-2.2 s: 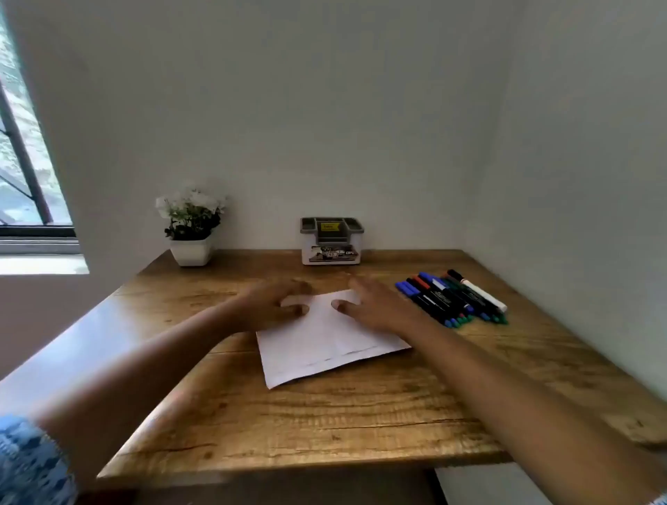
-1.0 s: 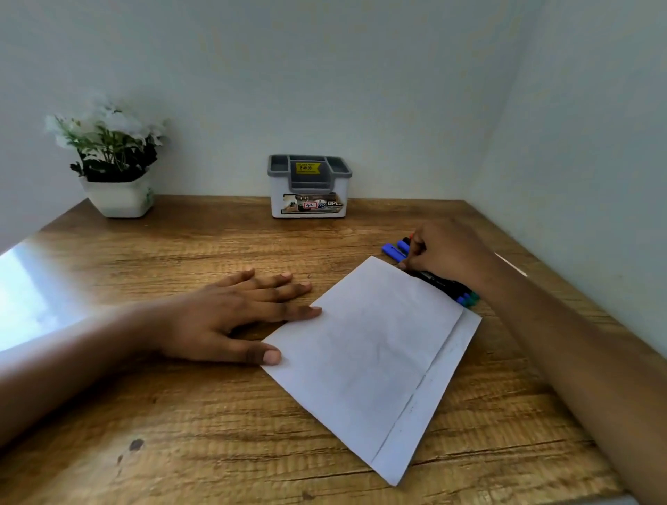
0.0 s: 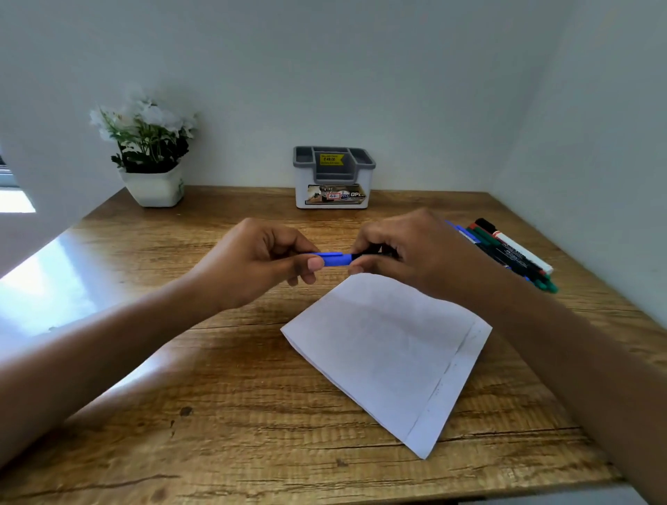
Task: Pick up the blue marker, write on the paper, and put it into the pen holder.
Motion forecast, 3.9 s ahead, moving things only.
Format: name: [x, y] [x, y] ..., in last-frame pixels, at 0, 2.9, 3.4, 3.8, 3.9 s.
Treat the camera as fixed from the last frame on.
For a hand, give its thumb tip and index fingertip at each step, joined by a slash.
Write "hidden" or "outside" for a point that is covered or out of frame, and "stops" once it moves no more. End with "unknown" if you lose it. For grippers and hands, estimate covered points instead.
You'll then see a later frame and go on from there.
blue marker with black barrel: [384, 251] [371, 285] [372, 279] stops
blue marker cap: [331, 259] hidden hidden hidden [276, 368]
right hand: [346, 263]/[353, 260] [312, 316]/[315, 315] [313, 312]/[318, 313] [315, 309]/[322, 310] [311, 308]/[321, 308]

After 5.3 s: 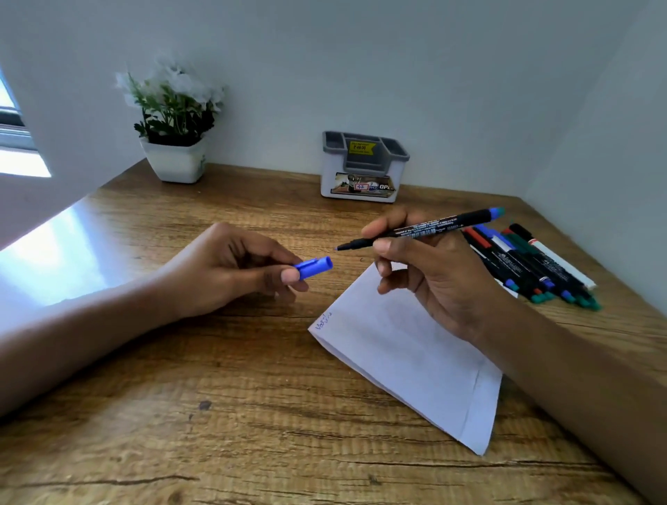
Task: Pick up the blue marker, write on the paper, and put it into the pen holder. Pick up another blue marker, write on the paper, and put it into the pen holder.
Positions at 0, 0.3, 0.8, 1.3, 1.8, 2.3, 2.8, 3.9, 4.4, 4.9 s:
blue marker with black barrel: [422, 229] [416, 249] [395, 273] [392, 273] [403, 258] [416, 232] [396, 235] [371, 104] [342, 135] [345, 132]
blue marker cap: [312, 268] [309, 307] [307, 355] [308, 355] [309, 352] [312, 264] [321, 260] hidden [348, 118] [350, 114]
left hand: [297, 278]/[311, 269] [300, 309]/[317, 298] [295, 341]/[307, 335] [299, 339]/[311, 332] [300, 343]/[312, 333] [304, 269]/[315, 262] [315, 260]/[323, 266] [355, 165]/[324, 142] [353, 163]/[332, 139] [352, 199]/[328, 174]
right hand: [369, 243]/[365, 236] [360, 257]/[348, 256] [340, 308]/[339, 309] [340, 309]/[338, 311] [349, 289]/[349, 295] [359, 253]/[359, 244] [361, 241]/[357, 239] [382, 90]/[381, 91] [359, 95]/[342, 89] [475, 215]/[471, 218]

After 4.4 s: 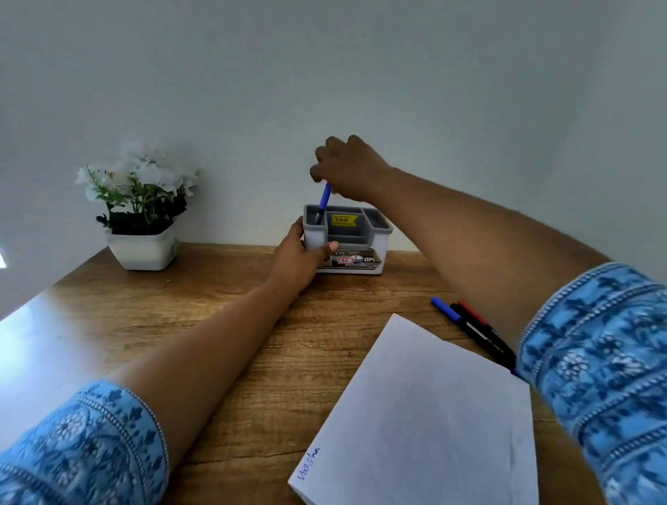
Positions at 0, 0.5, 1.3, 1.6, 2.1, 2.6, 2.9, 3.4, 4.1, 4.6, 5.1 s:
blue marker with black barrel: [474, 334] [474, 334] [414, 332] [384, 332] [384, 325] [392, 330] [504, 267] [435, 284] [418, 412] [406, 434] [409, 432]
blue marker cap: [445, 308] [445, 308] [358, 330] [339, 336] [337, 322] [342, 327] [216, 245] [310, 371] [335, 424] [324, 427] [326, 425]
left hand: [334, 239]/[311, 215] [335, 282]/[307, 253] [341, 342]/[337, 286] [336, 340]/[346, 324] [322, 329]/[327, 307] [320, 331]/[327, 306] [217, 256]/[236, 248] [310, 386]/[324, 359] [329, 435]/[353, 404] [324, 453]/[351, 410] [319, 453]/[350, 405]
right hand: [335, 173]/[318, 167] [468, 293]/[464, 295] [398, 334]/[404, 330] [386, 341]/[377, 328] [375, 321]/[367, 319] [385, 321]/[376, 343] [485, 259]/[473, 277] [440, 281]/[415, 268] [368, 427]/[355, 429] [349, 471]/[346, 474] [349, 473]/[354, 469]

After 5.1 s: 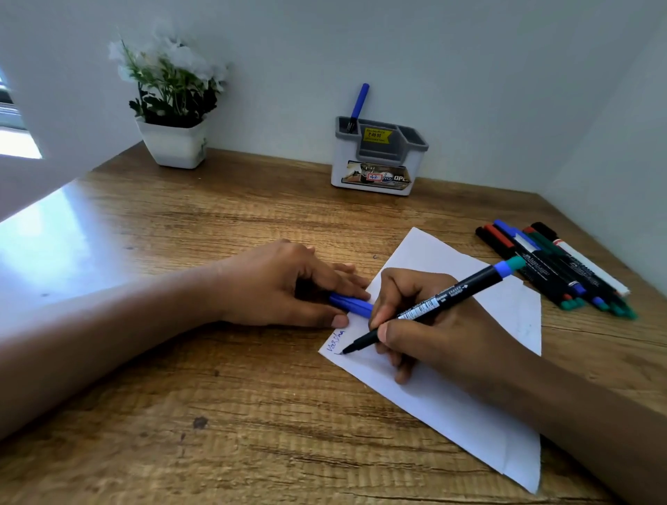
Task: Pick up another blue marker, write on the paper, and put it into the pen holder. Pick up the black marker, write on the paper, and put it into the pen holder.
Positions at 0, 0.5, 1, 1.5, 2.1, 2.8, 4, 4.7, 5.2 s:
blue marker with black barrel: [434, 305] [434, 301] [436, 298] [439, 297] [440, 294] [495, 233] [494, 197] [389, 92] [358, 114]
blue marker cap: [351, 305] [351, 304] [353, 306] [353, 306] [354, 306] [359, 299] [432, 209] [381, 118] [366, 93]
left hand: [345, 324]/[375, 292] [348, 327]/[374, 293] [350, 326]/[375, 292] [350, 330]/[374, 291] [348, 325]/[374, 291] [349, 302]/[374, 283] [405, 225]/[420, 205] [369, 151]/[341, 134] [369, 151]/[344, 133]
right hand: [375, 332]/[379, 331] [375, 329]/[380, 333] [378, 323]/[384, 329] [379, 319]/[384, 326] [381, 311]/[385, 318] [422, 239]/[427, 224] [449, 203]/[431, 203] [397, 78]/[386, 78] [374, 93]/[357, 80]

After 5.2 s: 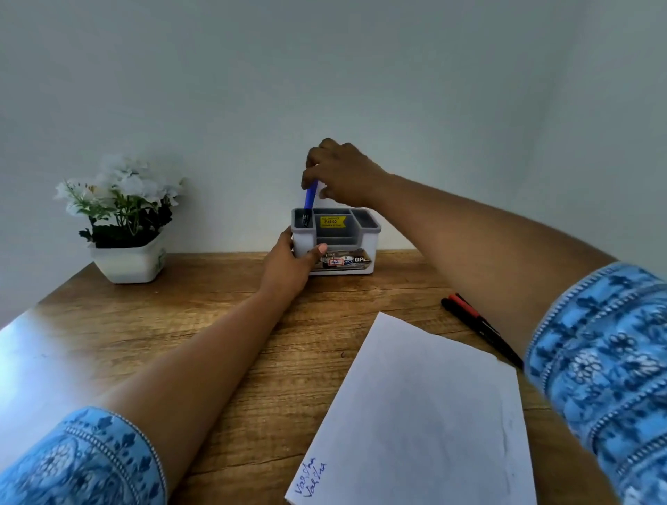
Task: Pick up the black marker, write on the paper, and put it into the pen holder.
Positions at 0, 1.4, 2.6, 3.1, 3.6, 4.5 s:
folded white paper: [422, 432] [423, 449] [435, 464] stops
black marker: [488, 335] [419, 334] [458, 294] [407, 371] [394, 369] [391, 363]
black marker cap: [454, 309] [365, 332] [329, 402] [325, 466] outside outside
left hand: [324, 241]/[299, 225] [380, 400]/[365, 325] [324, 409]/[344, 386] unknown
right hand: [320, 188]/[304, 179] [404, 341]/[406, 334] [446, 283]/[428, 267] [349, 393]/[340, 388] [344, 427]/[337, 424] [341, 416]/[340, 419]

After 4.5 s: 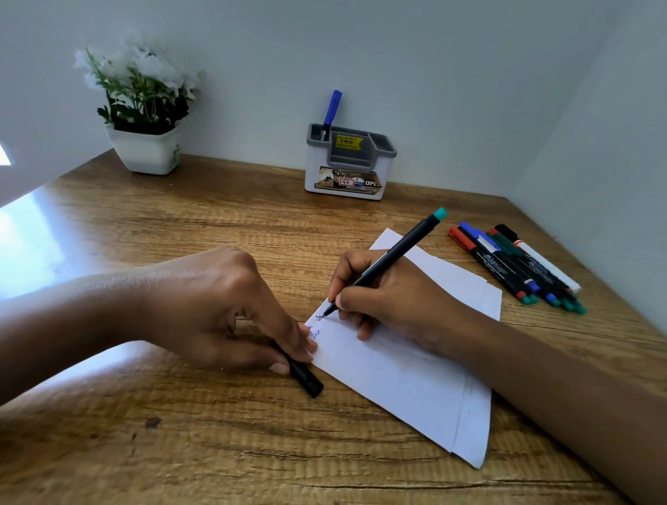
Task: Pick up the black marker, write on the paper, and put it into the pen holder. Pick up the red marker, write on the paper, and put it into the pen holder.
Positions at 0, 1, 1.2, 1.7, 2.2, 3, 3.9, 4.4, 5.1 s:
black marker: [385, 261] [388, 256] [389, 255] [412, 240] [433, 203] [380, 226] [366, 88] [329, 118] [342, 117]
black marker cap: [303, 376] [303, 376] [303, 376] [308, 360] [310, 257] [307, 257] hidden hidden [350, 96]
left hand: [307, 346]/[300, 348] [307, 361]/[305, 360] [306, 373]/[313, 363] [300, 351]/[324, 335] [305, 267]/[319, 254] [337, 247]/[327, 256] [339, 166]/[315, 139] [340, 166]/[316, 138] [350, 230]/[352, 203]
right hand: [333, 298]/[331, 300] [335, 290]/[336, 294] [335, 286]/[337, 292] [351, 251]/[361, 251] [391, 205]/[367, 216] [348, 228]/[359, 239] [380, 79]/[371, 76] [340, 108]/[320, 107] [476, 216]/[477, 216]

